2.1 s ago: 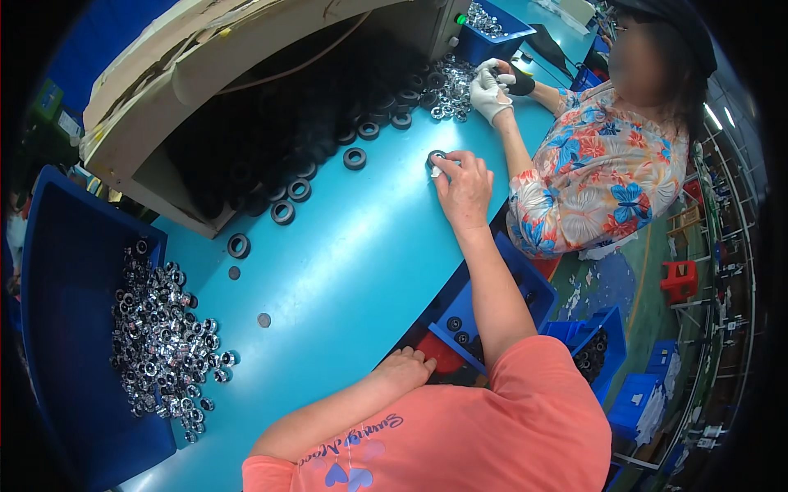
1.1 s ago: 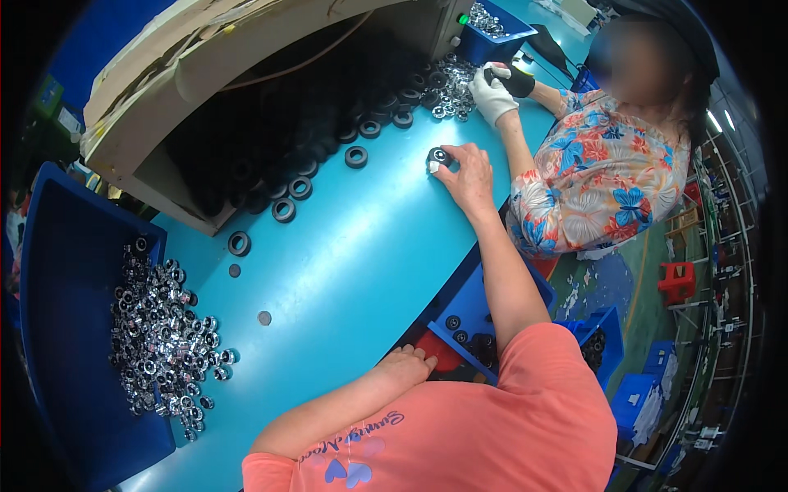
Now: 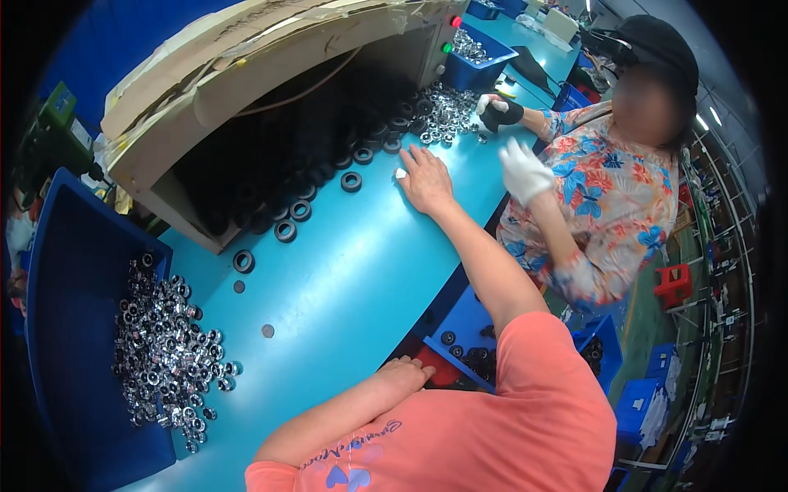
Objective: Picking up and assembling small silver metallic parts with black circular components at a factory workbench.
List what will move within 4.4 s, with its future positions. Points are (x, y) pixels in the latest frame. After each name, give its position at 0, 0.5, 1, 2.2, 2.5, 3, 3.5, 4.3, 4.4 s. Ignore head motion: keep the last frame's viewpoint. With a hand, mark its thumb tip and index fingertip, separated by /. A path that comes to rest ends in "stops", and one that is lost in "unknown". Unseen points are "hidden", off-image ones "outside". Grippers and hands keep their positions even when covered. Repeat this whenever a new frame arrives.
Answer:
black toy wheel with silver hub: hidden hidden (430, 199) (430, 199) (430, 199) (431, 197) (438, 194) (449, 176) (449, 177)
right hand: (400, 175)/(407, 151) (397, 194)/(401, 167) (421, 158)/(417, 150) (434, 168)/(425, 157) (435, 191)/(435, 173) (425, 212)/(431, 186) (432, 210)/(441, 183) (463, 183)/(444, 171) (463, 183)/(444, 172)

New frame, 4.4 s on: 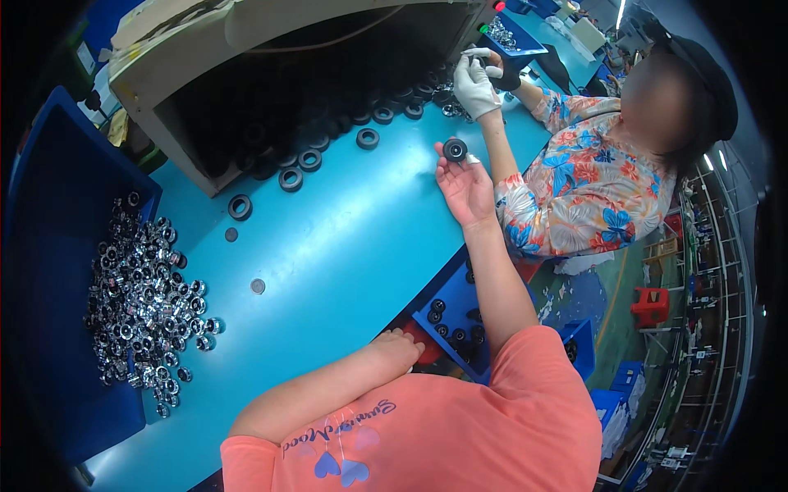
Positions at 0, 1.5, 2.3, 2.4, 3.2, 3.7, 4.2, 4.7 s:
black toy wheel with silver hub: (456, 150) (451, 150) (450, 149) (441, 151) (436, 162) (431, 162) stops
right hand: (469, 156)/(452, 144) (464, 157)/(447, 146) (458, 156)/(445, 146) (449, 159)/(441, 146) (440, 165)/(440, 149) (434, 169)/(433, 152) (459, 174)/(452, 155) (440, 166)/(434, 152)

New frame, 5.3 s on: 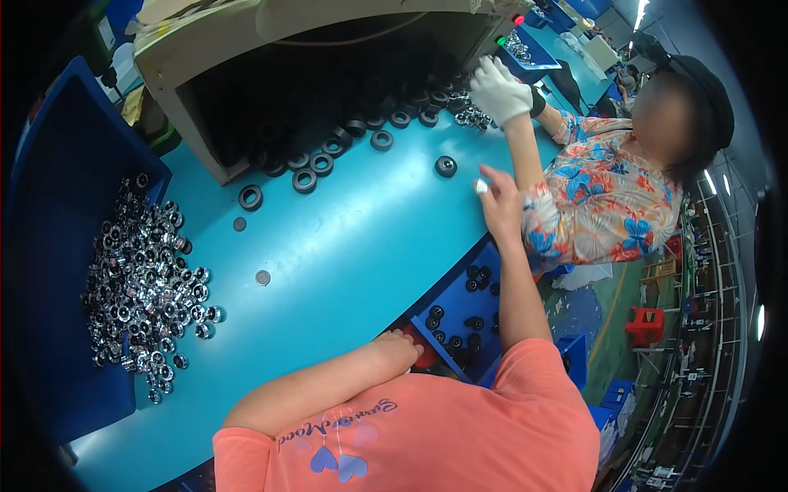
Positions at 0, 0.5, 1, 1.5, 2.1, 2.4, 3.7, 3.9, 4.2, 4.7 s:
black toy wheel with silver hub: (446, 166) (446, 166) (444, 167) (441, 168) (448, 174) (447, 179) (459, 118) stops
right hand: (477, 189)/(478, 172) (444, 181)/(460, 161) (437, 185)/(451, 159) (438, 183)/(449, 159) (470, 174)/(437, 165) (467, 179)/(434, 167) (469, 127)/(455, 116) stops

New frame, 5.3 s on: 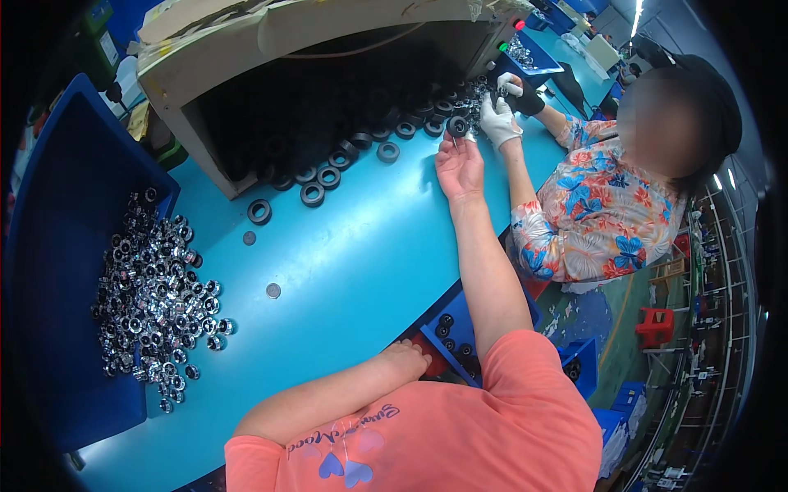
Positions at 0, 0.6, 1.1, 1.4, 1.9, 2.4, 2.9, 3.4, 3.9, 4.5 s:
black toy wheel with silver hub: (458, 125) (458, 130) (463, 133) (460, 133) (452, 128) (455, 129) (458, 132) (284, 182) (219, 262) (230, 264)
left hand: (413, 379)/(423, 362) (413, 380)/(423, 362) (414, 378)/(423, 362) (420, 381)/(419, 365) (413, 379)/(423, 363) (413, 379)/(424, 363) (412, 381)/(422, 363) (330, 274)/(330, 257) (209, 272)/(214, 263) (219, 270)/(223, 257)
right hand: (467, 135)/(456, 131) (466, 136)/(452, 128) (464, 138)/(453, 126) (461, 138)/(452, 128) (461, 138)/(451, 130) (460, 139)/(451, 130) (460, 140)/(452, 129) (304, 190)/(282, 167) (230, 262)/(219, 250) (238, 261)/(234, 253)

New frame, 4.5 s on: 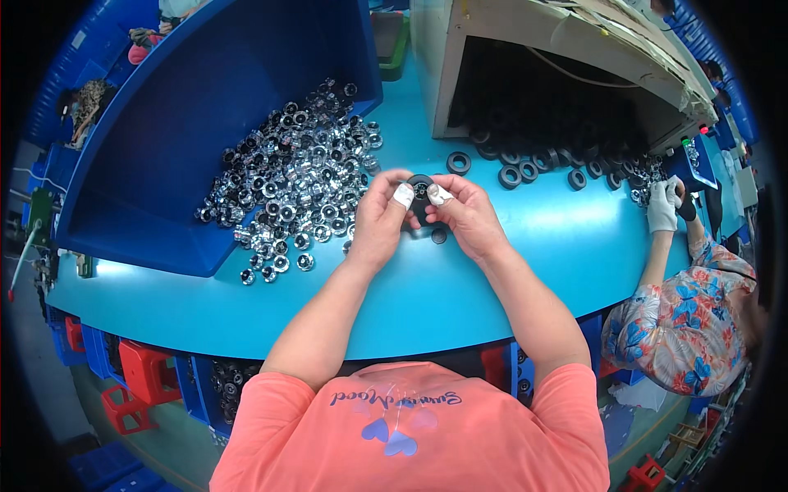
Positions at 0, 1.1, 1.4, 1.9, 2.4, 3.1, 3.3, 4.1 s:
left hand: (409, 188)/(415, 180) (429, 209)/(426, 178) (427, 206)/(425, 174) (426, 207)/(427, 175) (429, 207)/(426, 172) (417, 209)/(416, 175) (417, 210)/(421, 176) (430, 210)/(417, 178)
right hand: (432, 192)/(425, 183) (441, 192)/(428, 169) (440, 188)/(428, 167) (439, 190)/(428, 167) (440, 189)/(429, 166) (434, 199)/(427, 173) (429, 208)/(421, 175) (444, 188)/(423, 184)

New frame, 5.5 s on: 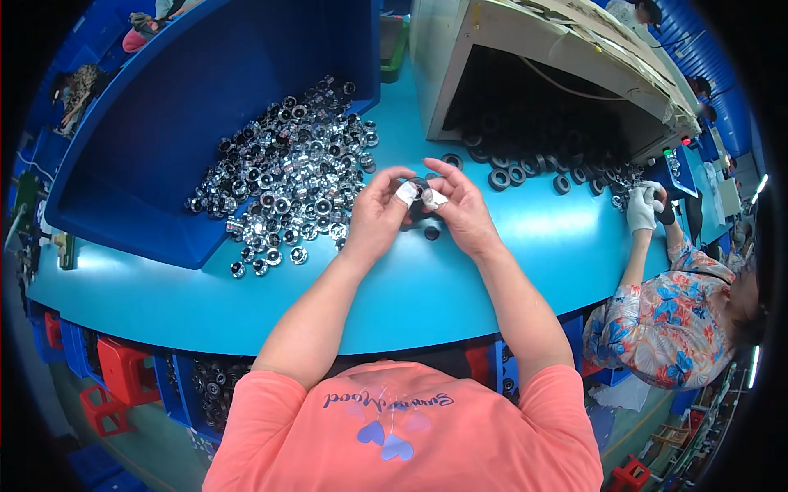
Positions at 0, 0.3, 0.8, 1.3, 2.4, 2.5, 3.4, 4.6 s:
black toy wheel with silver hub: (417, 192) (411, 196) (419, 190) (419, 190) (417, 189) (418, 190) (413, 195) (557, 145)
left hand: (412, 190)/(414, 176) (401, 184)/(411, 183) (429, 202)/(425, 172) (430, 207)/(420, 174) (432, 208)/(416, 177) (432, 207)/(417, 177) (421, 211)/(412, 181) (421, 210)/(419, 177)
right hand: (426, 198)/(427, 165) (417, 206)/(420, 172) (435, 188)/(424, 170) (433, 188)/(419, 173) (434, 185)/(419, 187) (434, 186)/(421, 188) (420, 193)/(416, 197) (557, 156)/(554, 149)

